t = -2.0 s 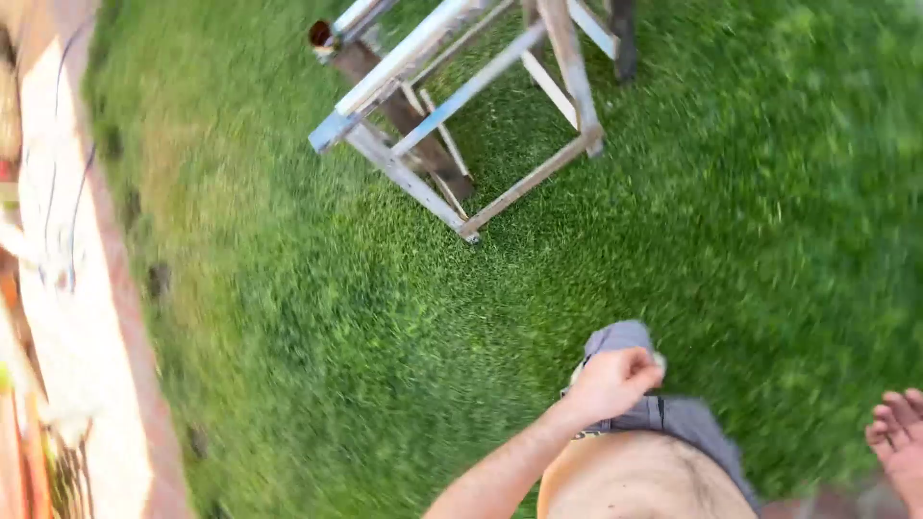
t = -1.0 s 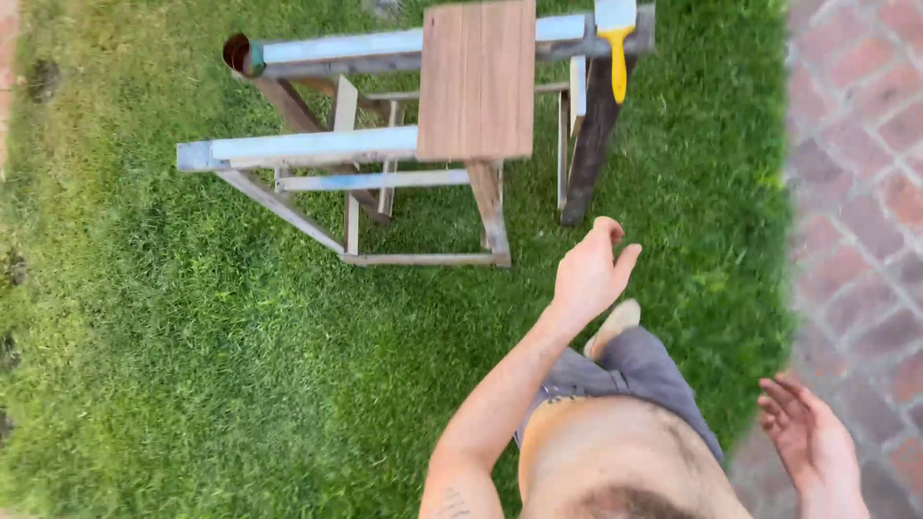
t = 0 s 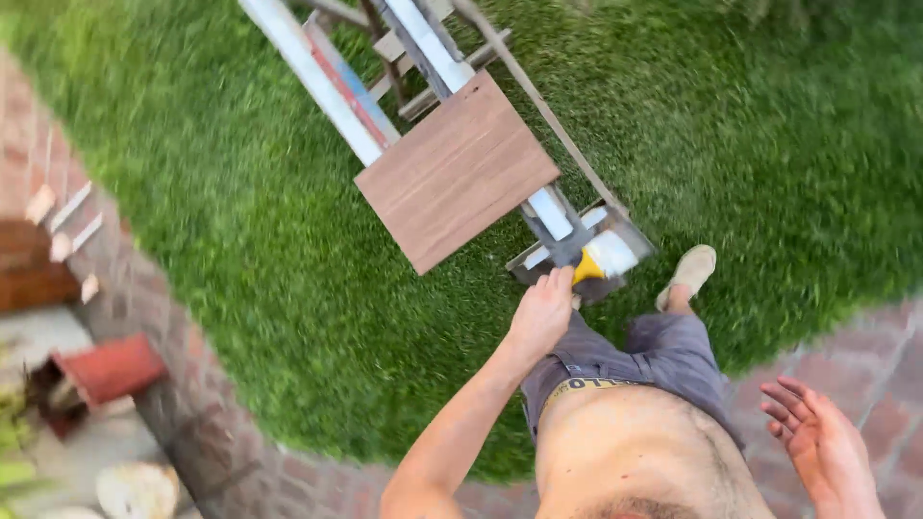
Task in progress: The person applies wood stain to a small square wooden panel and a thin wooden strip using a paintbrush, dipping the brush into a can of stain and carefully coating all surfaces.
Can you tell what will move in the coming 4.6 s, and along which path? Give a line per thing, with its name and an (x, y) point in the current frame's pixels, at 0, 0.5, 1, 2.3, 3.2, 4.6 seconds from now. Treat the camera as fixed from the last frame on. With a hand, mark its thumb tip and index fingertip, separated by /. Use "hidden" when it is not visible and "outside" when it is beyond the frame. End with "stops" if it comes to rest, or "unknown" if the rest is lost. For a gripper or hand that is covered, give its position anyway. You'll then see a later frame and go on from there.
yellow-handled paintbrush: (591, 262) (494, 274) (448, 208) (330, 54) outside outside
square wooden panel: (457, 172) (457, 172) (466, 173) (372, 32) (374, 23) (374, 23)
left hand: (574, 299)/(570, 282) (508, 248)/(504, 260) (476, 192)/(481, 223) (376, 58)/(385, 79) outside outside
right hand: (807, 391)/(781, 382) (708, 104)/(687, 116) (535, 106)/(531, 104) outside outside outside

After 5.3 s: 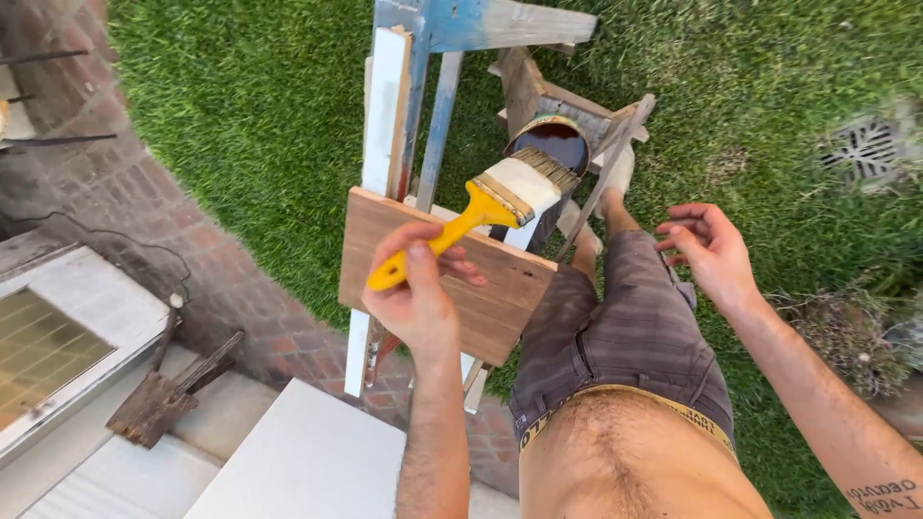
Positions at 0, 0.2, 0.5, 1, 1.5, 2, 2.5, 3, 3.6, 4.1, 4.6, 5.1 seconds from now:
yellow-handled paintbrush: (487, 206) (517, 206) (523, 196) (491, 206) (487, 200) (481, 218) (383, 334) (314, 366) (345, 362) (448, 434) (339, 375) (320, 361)
left hand: (418, 239)/(435, 233) (502, 247)/(495, 233) (518, 222)/(510, 210) (421, 235)/(449, 225) (401, 235)/(449, 218) (402, 240)/(446, 232) (322, 361)/(356, 338) (308, 367)/(305, 360) (334, 369)/(343, 356) (464, 460)/(457, 452) (331, 379)/(332, 369) (308, 361)/(315, 351)
right hand: (676, 228)/(671, 213) (684, 235)/(679, 220) (681, 243)/(681, 226) (677, 260)/(678, 245) (661, 290)/(660, 270) (619, 325)/(616, 304) (545, 337)/(540, 325) (528, 330)/(525, 318) (526, 305)/(523, 292) (527, 299)/(527, 296) stops

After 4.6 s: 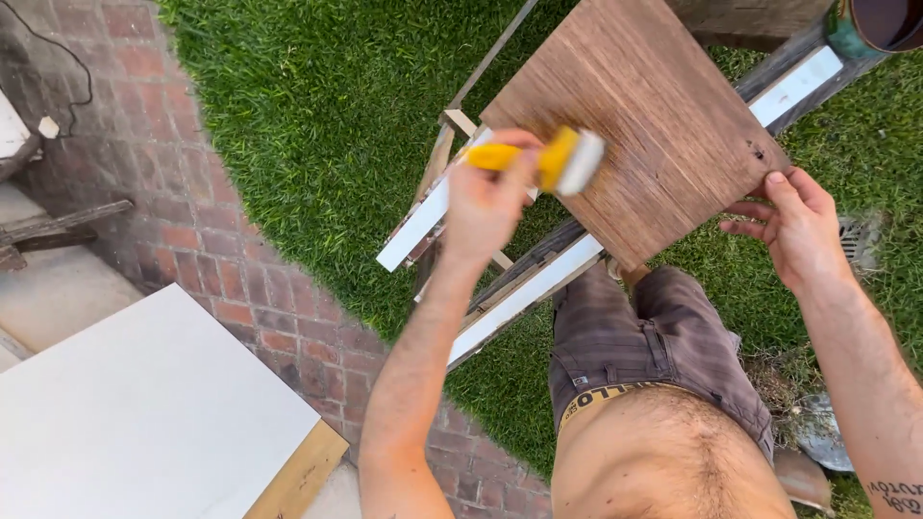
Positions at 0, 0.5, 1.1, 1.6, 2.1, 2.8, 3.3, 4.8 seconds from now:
yellow-handled paintbrush: (548, 159) (541, 125) outside (648, 38) (694, 27) (765, 94) (792, 192) outside
left hand: (533, 160)/(539, 148) (530, 113)/(533, 110) outside (660, 22)/(653, 24) (710, 78)/(716, 47) (789, 138)/(786, 134) (772, 241)/(800, 219) outside
right hand: (770, 176)/(755, 172) (775, 173)/(761, 174) (785, 166)/(766, 163) (786, 162)/(765, 158) (789, 173)/(769, 177) (729, 225)/(725, 199) (828, 178)/(792, 168) (852, 253)/(826, 242)

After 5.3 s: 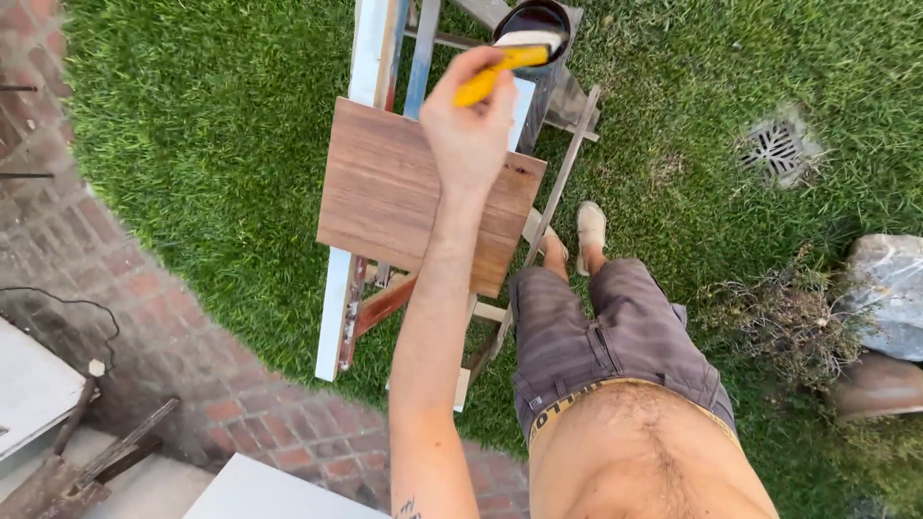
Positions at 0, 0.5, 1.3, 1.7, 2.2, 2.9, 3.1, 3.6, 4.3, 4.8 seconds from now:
yellow-handled paintbrush: (512, 61) (455, 66) (373, 254) (460, 314) (269, 285) (399, 272) (267, 215) (469, 250) (525, 131) (503, 127)
left hand: (502, 73)/(501, 49) (406, 79)/(427, 73) (356, 265)/(362, 258) (480, 331)/(468, 311) (281, 302)/(277, 289) (392, 286)/(396, 274) (302, 240)/(287, 226) (474, 281)/(480, 252) (522, 140)/(517, 140) (513, 110)/(498, 129)

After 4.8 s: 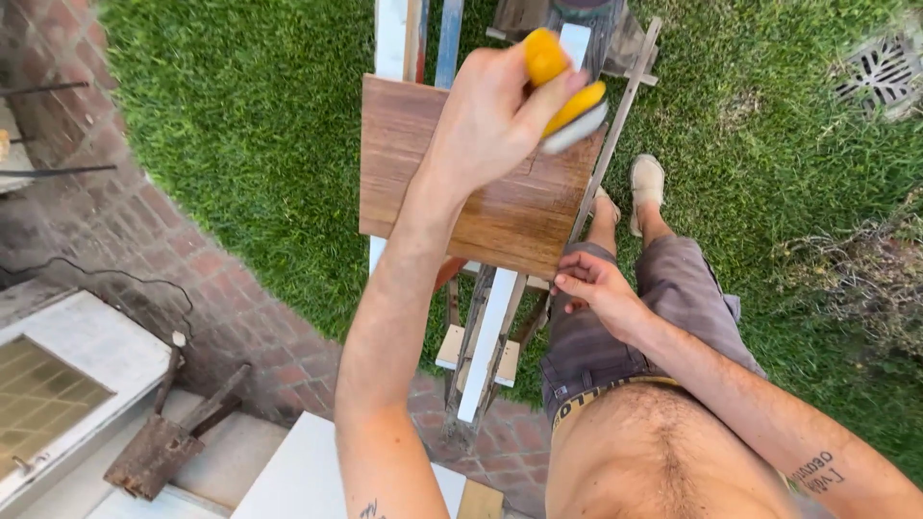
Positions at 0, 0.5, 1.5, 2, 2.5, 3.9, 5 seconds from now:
yellow-handled paintbrush: (565, 101) (531, 137) (252, 149) (246, 193) (257, 225) (397, 270) (604, 313)
left hand: (579, 80)/(557, 104) (519, 118)/(524, 118) (230, 162)/(241, 157) (252, 192)/(260, 188) (258, 230)/(272, 229) (443, 281)/(417, 277) (640, 331)/(616, 314)
right hand: (557, 281)/(555, 270) (557, 283)/(556, 270) (546, 279)/(551, 270) (554, 282)/(557, 271) (555, 281)/(561, 270) (575, 187)/(580, 188) (731, 180)/(694, 200)

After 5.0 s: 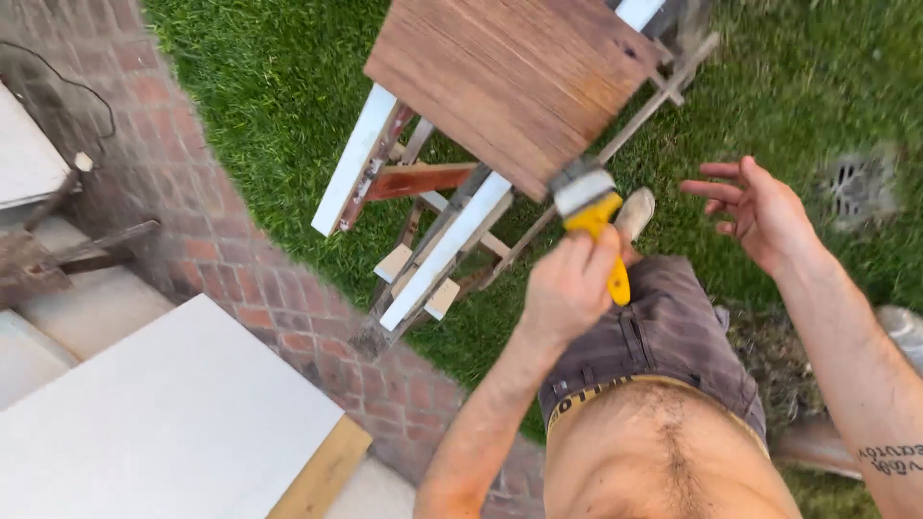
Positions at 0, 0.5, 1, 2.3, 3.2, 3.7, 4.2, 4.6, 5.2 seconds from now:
yellow-handled paintbrush: (594, 219) (631, 189) (628, 105) outside outside outside outside (414, 72) (294, 71)
left hand: (620, 248)/(605, 224) (637, 219)/(632, 205) (631, 133)/(635, 128) outside outside outside outside (399, 65)/(411, 70) (289, 66)/(298, 65)
right hand: (747, 158)/(703, 171) (837, 298)/(801, 297) (814, 307)/(779, 303) (568, 177)/(591, 148) (576, 163)/(591, 146) (576, 162)/(586, 155) (566, 180)/(576, 170) (610, 135)/(609, 129) (635, 98)/(630, 104)

